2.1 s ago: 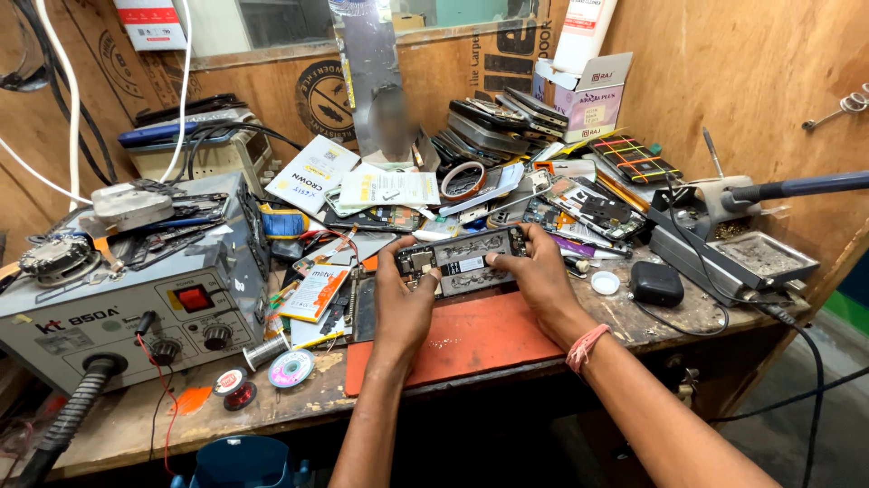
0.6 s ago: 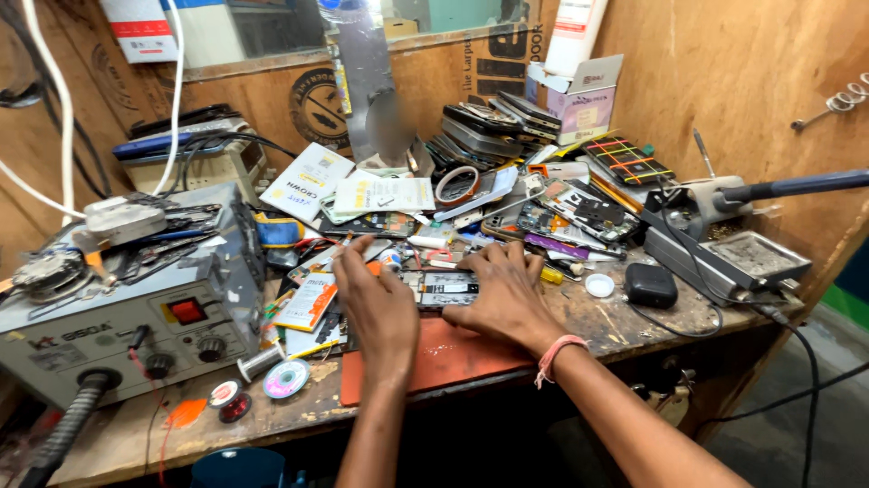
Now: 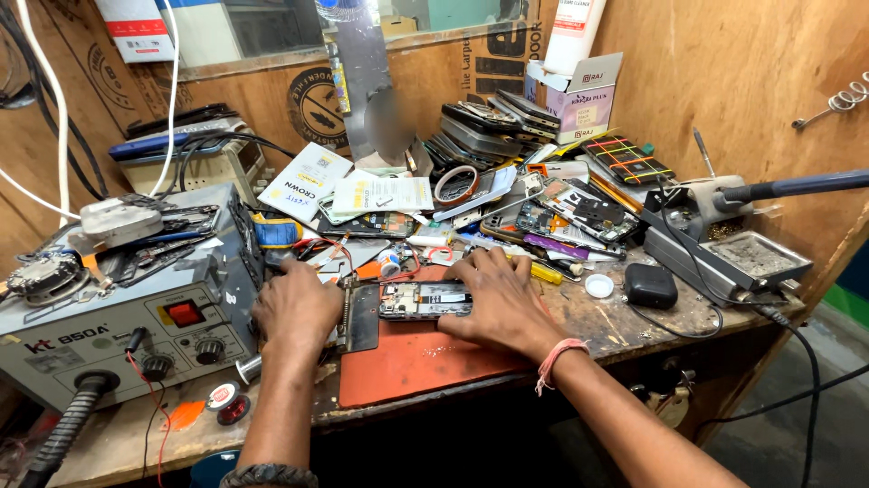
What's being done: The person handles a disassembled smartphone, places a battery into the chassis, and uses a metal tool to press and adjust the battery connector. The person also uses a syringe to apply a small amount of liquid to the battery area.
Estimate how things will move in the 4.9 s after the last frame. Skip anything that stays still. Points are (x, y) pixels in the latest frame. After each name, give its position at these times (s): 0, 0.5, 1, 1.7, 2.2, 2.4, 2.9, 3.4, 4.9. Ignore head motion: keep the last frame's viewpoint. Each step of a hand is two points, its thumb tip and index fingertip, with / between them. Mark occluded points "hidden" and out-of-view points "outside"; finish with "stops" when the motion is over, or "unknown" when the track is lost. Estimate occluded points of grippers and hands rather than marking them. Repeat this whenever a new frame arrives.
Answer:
opened black smartphone chassis: (432, 300) (432, 298) (427, 302) (427, 302) (427, 302) (427, 302) (427, 302) (425, 301) (434, 281)
white and orange phone battery: (326, 281) (324, 282) (317, 267) (443, 271) (443, 286) (446, 288) (446, 294) (444, 298) (453, 284)
left hand: (324, 290)/(287, 269) (332, 291)/(288, 272) (309, 272)/(294, 247) (420, 262)/(408, 255) (407, 272)/(400, 272) (410, 279)/(406, 273) (414, 285)/(404, 274) (382, 275)/(381, 266) (423, 271)/(401, 259)
right hand: (447, 327)/(456, 282) (443, 328)/(456, 278) (432, 291)/(458, 256) (429, 302)/(449, 241) (436, 316)/(443, 264) (438, 314)/(444, 272) (438, 321)/(441, 277) (429, 328)/(448, 263) (444, 312)/(444, 243)

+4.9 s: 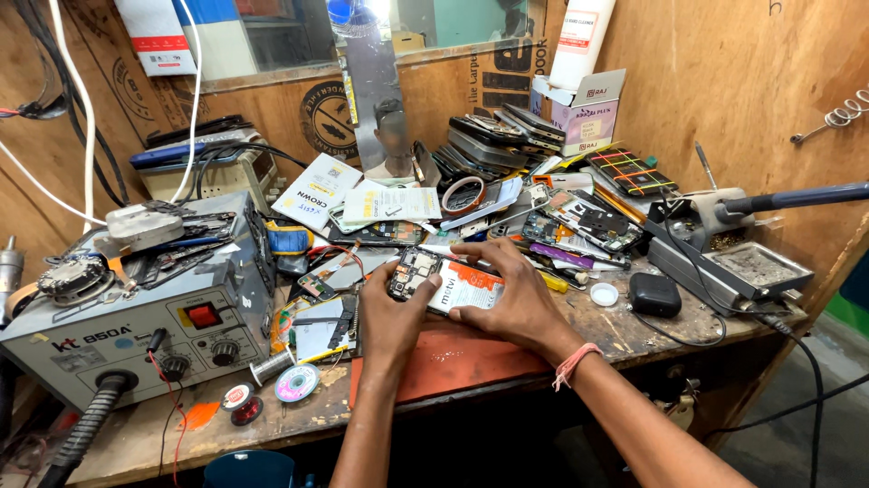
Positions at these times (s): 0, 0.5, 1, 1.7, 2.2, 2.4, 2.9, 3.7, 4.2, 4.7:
left hand: (435, 277)/(412, 266) (422, 267)/(395, 254) (430, 276)/(394, 261) (442, 282)/(421, 266) (423, 267)/(422, 273) (424, 271)/(422, 272) (418, 270)/(398, 264) (421, 277)/(409, 266) (424, 274)/(410, 267) (429, 279)/(408, 267)
right hand: (455, 317)/(455, 250) (498, 258)/(490, 236) (483, 286)/(484, 237) stops

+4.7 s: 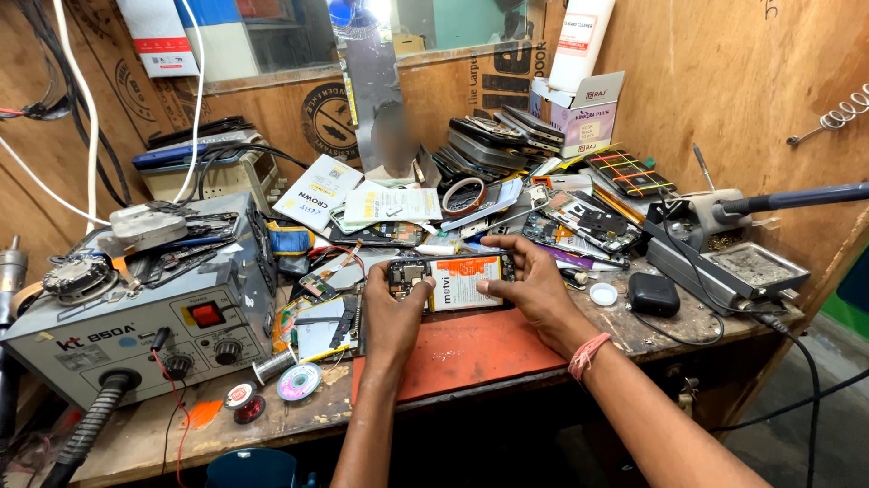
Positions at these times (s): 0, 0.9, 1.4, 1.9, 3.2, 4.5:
opened black smartphone chassis: (452, 282) (452, 283) (453, 281) (452, 284) (448, 267) (444, 257)
white and orange phone battery: (467, 282) (465, 285) (467, 284) (465, 285) (461, 274) (450, 265)
left hand: (429, 280)/(408, 268) (437, 280)/(396, 256) (439, 281)/(396, 256) (439, 284)/(396, 257) (437, 283)/(396, 253) (433, 275)/(433, 271)
right hand: (479, 287)/(482, 244) (476, 287)/(479, 249) (477, 288)/(480, 249) (478, 289)/(482, 250) (473, 280)/(481, 258) (474, 299)/(461, 263)

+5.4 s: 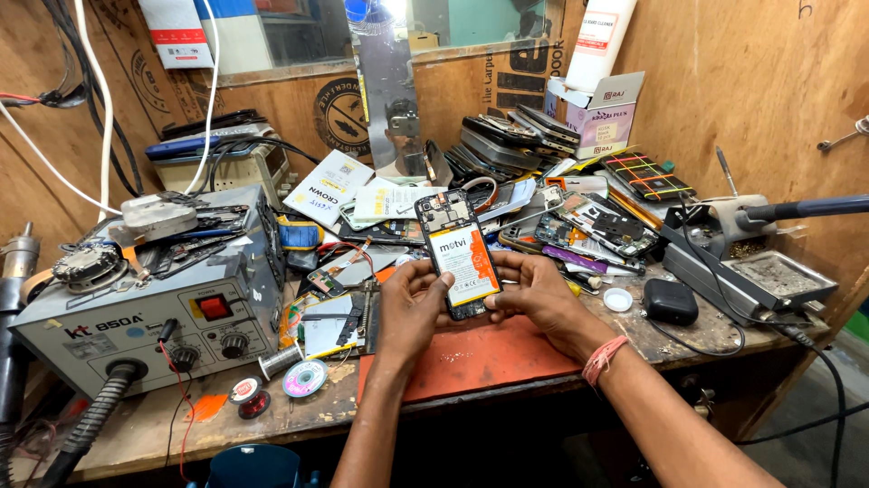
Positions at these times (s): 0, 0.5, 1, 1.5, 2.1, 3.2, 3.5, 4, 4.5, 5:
opened black smartphone chassis: (458, 255) (456, 256) (455, 255) (408, 251) (402, 252) (412, 269) stops
white and orange phone battery: (463, 264) (460, 264) (461, 265) (419, 258) (413, 259) (423, 275) stops
metal tweezers: hidden hidden hidden (502, 280) (493, 281) (503, 261) (502, 271) (510, 275) stops
left hand: (448, 275)/(444, 267) (444, 274)/(440, 265) (447, 275)/(443, 266) (417, 262)/(406, 259) (411, 262)/(398, 263) (440, 283)/(399, 265) stops
right hand: (487, 301)/(471, 263) (496, 293)/(474, 261) (488, 299)/(471, 262) (550, 254)/(534, 233) (501, 285)/(499, 279) (489, 267)/(483, 265) (479, 283)/(469, 278) (487, 286)/(479, 281) (487, 290)/(484, 284) (483, 294)/(479, 282)

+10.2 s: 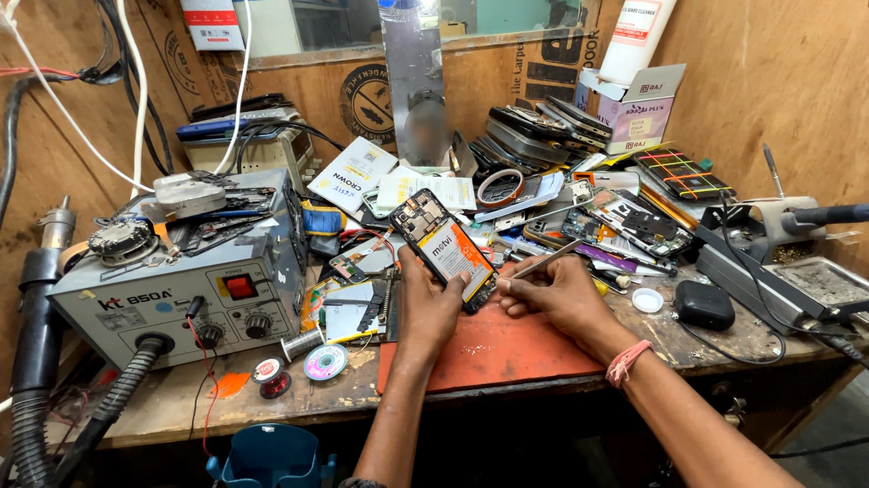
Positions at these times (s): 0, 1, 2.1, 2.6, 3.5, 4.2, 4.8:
metal tweezers: (538, 264) (538, 274) (541, 270) (539, 271) (533, 282) (533, 279) (543, 277)
right hand: (507, 280)/(502, 283) (503, 291)/(500, 282) (507, 281)/(500, 278) (505, 280)/(501, 280) (495, 294)/(492, 288) (494, 294)/(492, 294) (502, 288)/(498, 280)

